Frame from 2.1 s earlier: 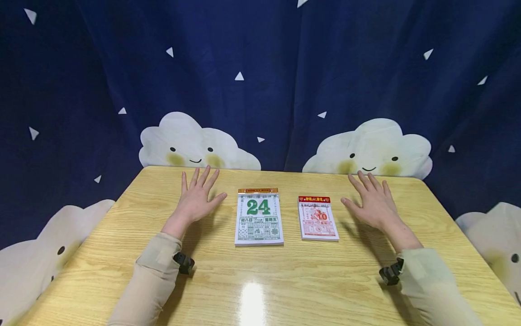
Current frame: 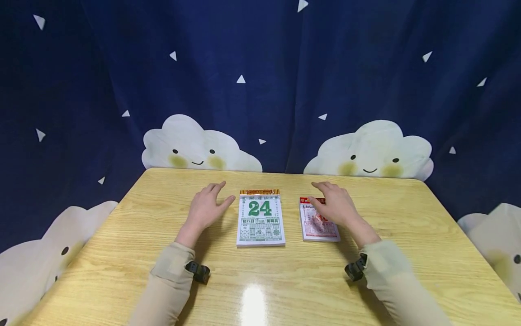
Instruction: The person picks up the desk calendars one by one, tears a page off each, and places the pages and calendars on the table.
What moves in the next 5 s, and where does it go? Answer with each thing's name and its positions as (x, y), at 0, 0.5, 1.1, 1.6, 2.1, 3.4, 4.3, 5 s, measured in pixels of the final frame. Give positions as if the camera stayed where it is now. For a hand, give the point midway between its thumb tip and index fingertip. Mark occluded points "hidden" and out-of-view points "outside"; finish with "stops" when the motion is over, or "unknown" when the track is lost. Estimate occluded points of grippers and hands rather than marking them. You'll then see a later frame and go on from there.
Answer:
large tear-off calendar with gold binding: (260, 218) (260, 218) (260, 218) (260, 218) (260, 218) (264, 203) (270, 196) (273, 194)
calendar page with green 24: (260, 220) (260, 220) (260, 220) (260, 220) (260, 220) (265, 206) (270, 199) (273, 198)
left hand: (232, 188) (234, 197) (237, 203) (240, 210) (243, 217) (244, 199) (248, 191) (249, 189)
right hand: (313, 191) (302, 196) (292, 206) (284, 213) (281, 220) (286, 201) (293, 192) (296, 189)

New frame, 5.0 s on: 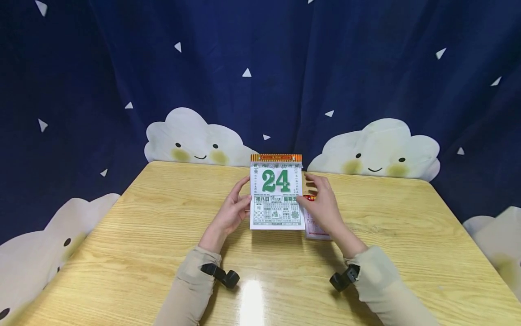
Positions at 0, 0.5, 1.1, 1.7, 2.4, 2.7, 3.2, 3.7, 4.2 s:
calendar page with green 24: (277, 196) (276, 194) (276, 193) (275, 188) (276, 187) (278, 185) (288, 177) (291, 174) (297, 168)
right hand: (300, 187) (277, 224) unknown

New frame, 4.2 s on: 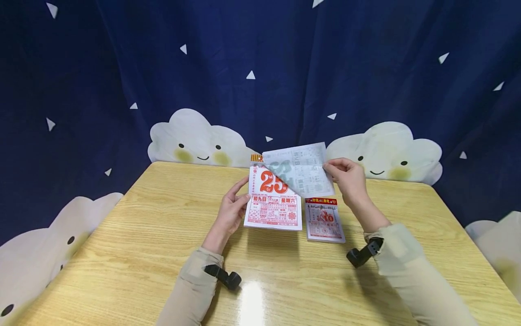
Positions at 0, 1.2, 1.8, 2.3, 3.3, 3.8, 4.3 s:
large tear-off calendar with gold binding: (274, 192) (276, 197) (278, 196) (280, 198) (281, 201) (284, 203) (252, 182)
calendar page with green 24: (299, 169) (306, 169) (306, 164) (307, 163) (309, 164) (310, 168) (348, 146)
left hand: (251, 187) (255, 188) (257, 191) (258, 191) (259, 193) (262, 194) (234, 184)
right hand: (330, 166) (329, 158) (327, 149) (323, 146) (324, 146) (322, 147) (370, 128)

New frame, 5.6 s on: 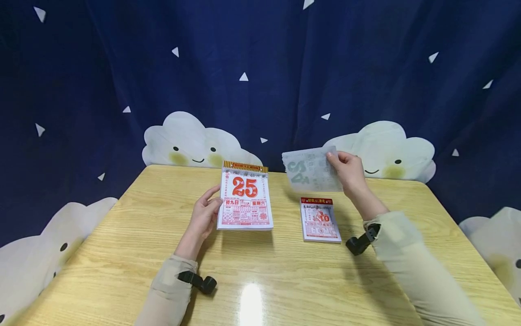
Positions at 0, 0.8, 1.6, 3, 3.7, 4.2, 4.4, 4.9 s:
large tear-off calendar with gold binding: (245, 195) (235, 203) (229, 210) (226, 215) stops
calendar page with green 24: (312, 168) (290, 179) (270, 203) (271, 217) (271, 223) stops
left hand: (224, 192) (216, 198) (213, 201) (208, 210) (216, 203) (251, 204) (265, 207) (291, 215)
right hand: (329, 155) (298, 165) (276, 197) (264, 232) (281, 220) (302, 210) (311, 210) (328, 212)

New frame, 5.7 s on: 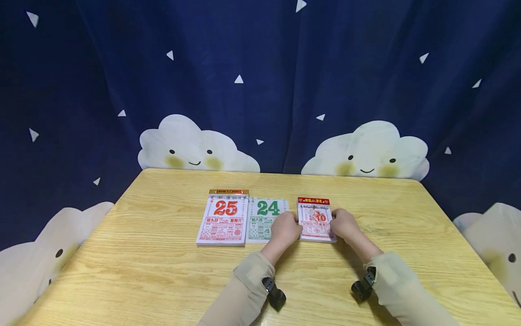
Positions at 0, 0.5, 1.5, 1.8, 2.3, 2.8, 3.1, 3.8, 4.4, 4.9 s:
small tear-off calendar with red binding: (316, 220) (314, 213) (301, 199) (295, 197) (289, 195) (286, 194) (284, 192) (283, 193) stops
small calendar page with red 10: (316, 222) (314, 215) (302, 202) (295, 199) (288, 198) (286, 197) (283, 195) (282, 194) (279, 187) (288, 182)
left hand: (301, 226) (300, 214) (286, 196) (278, 192) (270, 190) (267, 189) stops
right hand: (335, 218) (334, 210) (319, 194) (313, 191) (308, 189) (302, 187) (285, 217) (285, 214) (293, 195) (302, 176)

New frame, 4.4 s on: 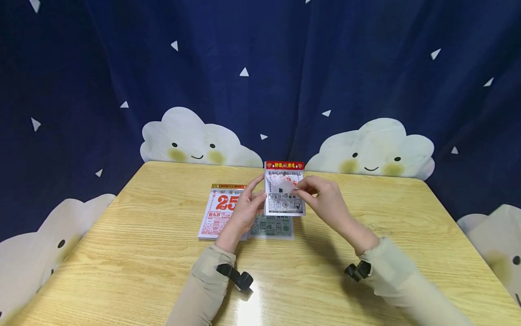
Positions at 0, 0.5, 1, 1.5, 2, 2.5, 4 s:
small tear-off calendar with red binding: (285, 189) (284, 192) (273, 183) (278, 187) (279, 188) (286, 194) hidden
small calendar page with red 10: (284, 184) (294, 179) (313, 159) (320, 159) (331, 160) (335, 169) hidden
right hand: (297, 192) (307, 174) (332, 159) (339, 156) (350, 157) (353, 163) unknown

